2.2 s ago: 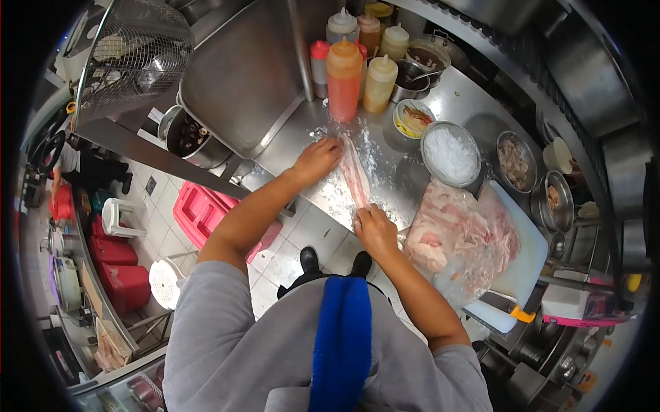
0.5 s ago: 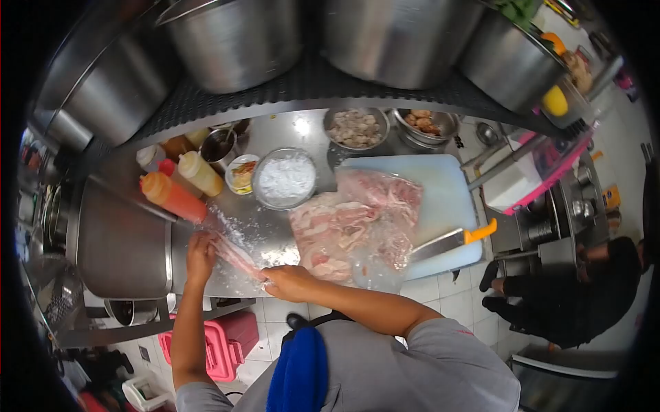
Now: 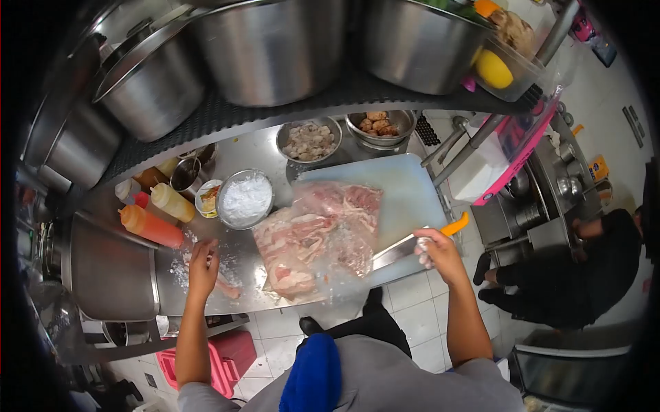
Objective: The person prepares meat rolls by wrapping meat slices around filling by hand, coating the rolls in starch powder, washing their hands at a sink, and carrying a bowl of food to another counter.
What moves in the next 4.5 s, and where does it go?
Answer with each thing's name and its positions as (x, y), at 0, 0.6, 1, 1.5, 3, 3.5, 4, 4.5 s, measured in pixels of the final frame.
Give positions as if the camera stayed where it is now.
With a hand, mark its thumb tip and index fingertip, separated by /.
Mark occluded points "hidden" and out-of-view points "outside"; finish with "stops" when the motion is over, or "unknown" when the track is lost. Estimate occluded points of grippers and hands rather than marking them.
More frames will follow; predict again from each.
left hand: (213, 254)/(214, 243) (421, 265)/(423, 254) (510, 231)/(511, 223) (536, 181)/(538, 176) unknown
right hand: (422, 242)/(414, 235) (510, 222)/(503, 220) (526, 200)/(521, 199) (536, 170)/(532, 169) unknown

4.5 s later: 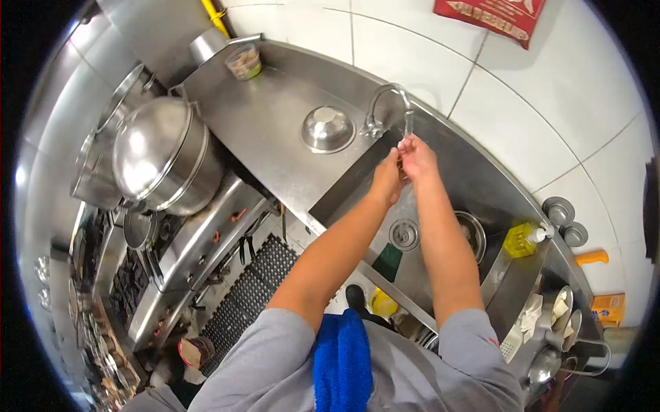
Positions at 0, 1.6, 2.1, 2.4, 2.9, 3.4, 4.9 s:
left hand: (396, 151)/(410, 154) (364, 126)/(371, 125) (400, 246)/(415, 235) outside/(400, 409) outside outside outside
right hand: (410, 136)/(407, 134) (392, 272)/(406, 267) outside outside outside outside outside

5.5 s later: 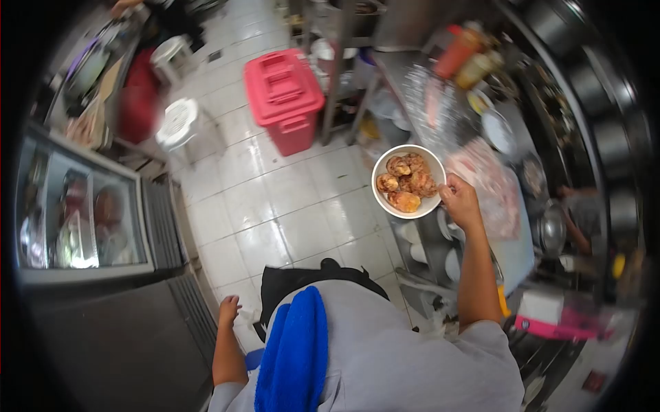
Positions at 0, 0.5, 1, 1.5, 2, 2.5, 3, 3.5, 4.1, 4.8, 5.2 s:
white paper bowl of food: (408, 181) (220, 112) (148, 51) (111, 39) (123, 24) (126, 8) (126, 8) hidden hidden hidden hidden
left hand: (237, 297)/(237, 296) (173, 223)/(174, 227) (157, 200)/(158, 205) (143, 154)/(146, 158) (156, 119)/(159, 123) (146, 105)/(150, 110) (159, 102)/(161, 107) (182, 125)/(182, 130) (316, 137)/(314, 140) (444, 153)/(447, 156) (424, 95)/(427, 94)
right hand: (441, 188)/(441, 190) (271, 121)/(275, 126) (184, 58)/(187, 60) (130, 49)/(133, 53) (131, 34)/(133, 34) (188, 59)/(189, 62) (215, 67)/(216, 70) (234, 93)/(238, 94) (350, 272)/(349, 270) (434, 241)/(432, 242) (491, 152)/(488, 149)

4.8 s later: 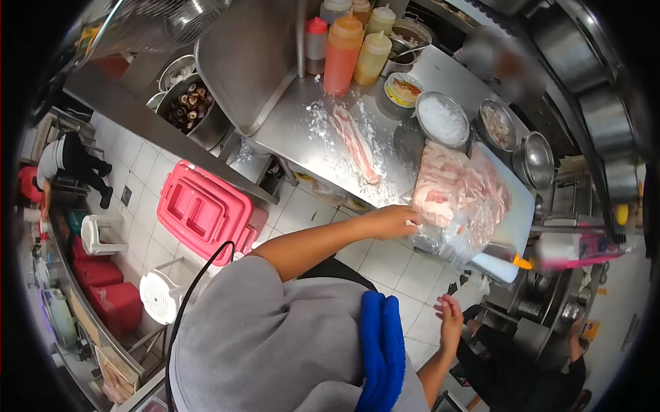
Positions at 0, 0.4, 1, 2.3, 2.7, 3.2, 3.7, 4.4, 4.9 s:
piece of raw shrimp filling: hidden hidden hidden (493, 134) (464, 117) (436, 122) (445, 119) (370, 147) (365, 150)
left hand: (413, 231)/(416, 223) (347, 164)/(350, 158) (338, 124)/(332, 126) (335, 140)/(326, 127) (336, 141)/(328, 128) (336, 141)/(329, 129) (334, 142)/(326, 131) (334, 142)/(326, 132) (361, 161)/(363, 148)
right hand: (445, 302)/(443, 297) (464, 201)/(457, 192) (360, 171)/(367, 159) (494, 137)/(493, 130) (470, 120)/(468, 114) (440, 129)/(439, 117) (449, 124)/(446, 115) (381, 149)/(369, 136) (371, 153)/(365, 143)

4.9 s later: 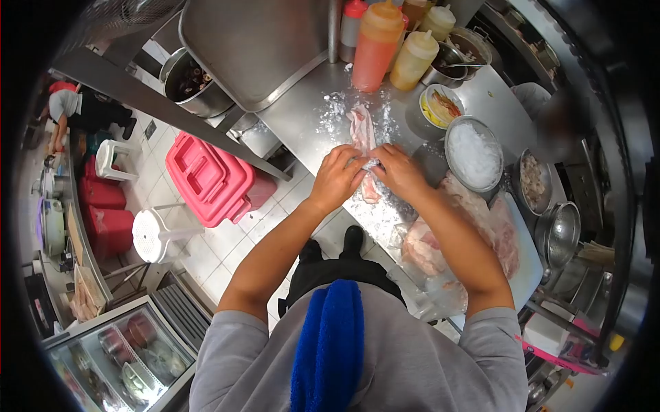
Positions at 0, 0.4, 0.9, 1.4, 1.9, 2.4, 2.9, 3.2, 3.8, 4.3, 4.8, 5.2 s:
thin pork belly strip: (364, 144) (367, 154) (366, 150) (363, 133) (366, 142) (364, 166) (366, 165) (365, 156) (363, 159) (361, 161) (367, 158) (367, 153)
left hand: (362, 175)/(367, 160) (366, 173)/(372, 161) (363, 170)/(369, 161) (361, 169)/(371, 155) (361, 165)/(369, 151) (362, 191)/(361, 176) (358, 181)/(356, 165) (360, 186)/(366, 170) (360, 173)/(358, 155) (354, 178)/(353, 169) (359, 177)/(366, 158) (358, 165)/(363, 147)
right hand: (376, 168)/(373, 155) (381, 204)/(379, 193) (385, 191)/(386, 185) (370, 135)/(372, 130) (382, 165)/(380, 147) (378, 200)/(374, 187) (376, 184)/(371, 169) (373, 173)/(369, 164) (374, 181)/(369, 165) (376, 176)/(371, 162) (376, 168)/(372, 155) (376, 161)/(372, 144)

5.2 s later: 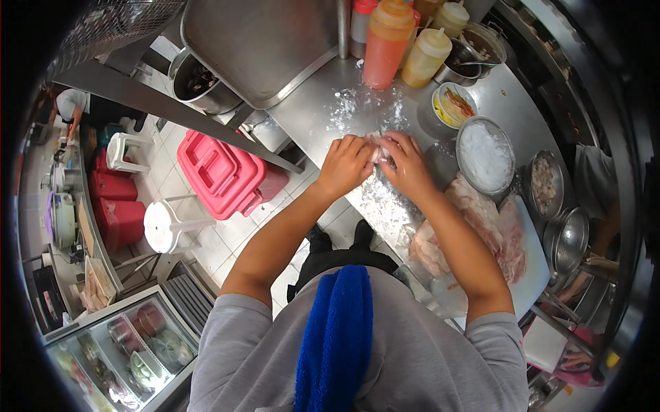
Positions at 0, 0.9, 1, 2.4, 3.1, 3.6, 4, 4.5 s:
thin pork belly strip: (377, 151) (377, 134) (370, 129) (353, 200) (339, 215) (342, 213) (336, 223) (344, 221)
left hand: (368, 164)/(373, 147) (366, 144)/(371, 126) (367, 132)/(369, 114) (360, 186)/(373, 185) (344, 191)/(356, 197) (345, 193)/(357, 194) (345, 201)/(355, 201) (355, 201)/(361, 203)
right hand: (386, 161)/(382, 144) (383, 144)/(378, 120) (383, 149)/(375, 123) (348, 207)/(343, 162) (335, 231)/(326, 186) (335, 223)/(328, 195) (330, 235)/(322, 200) (337, 234)/(329, 206)

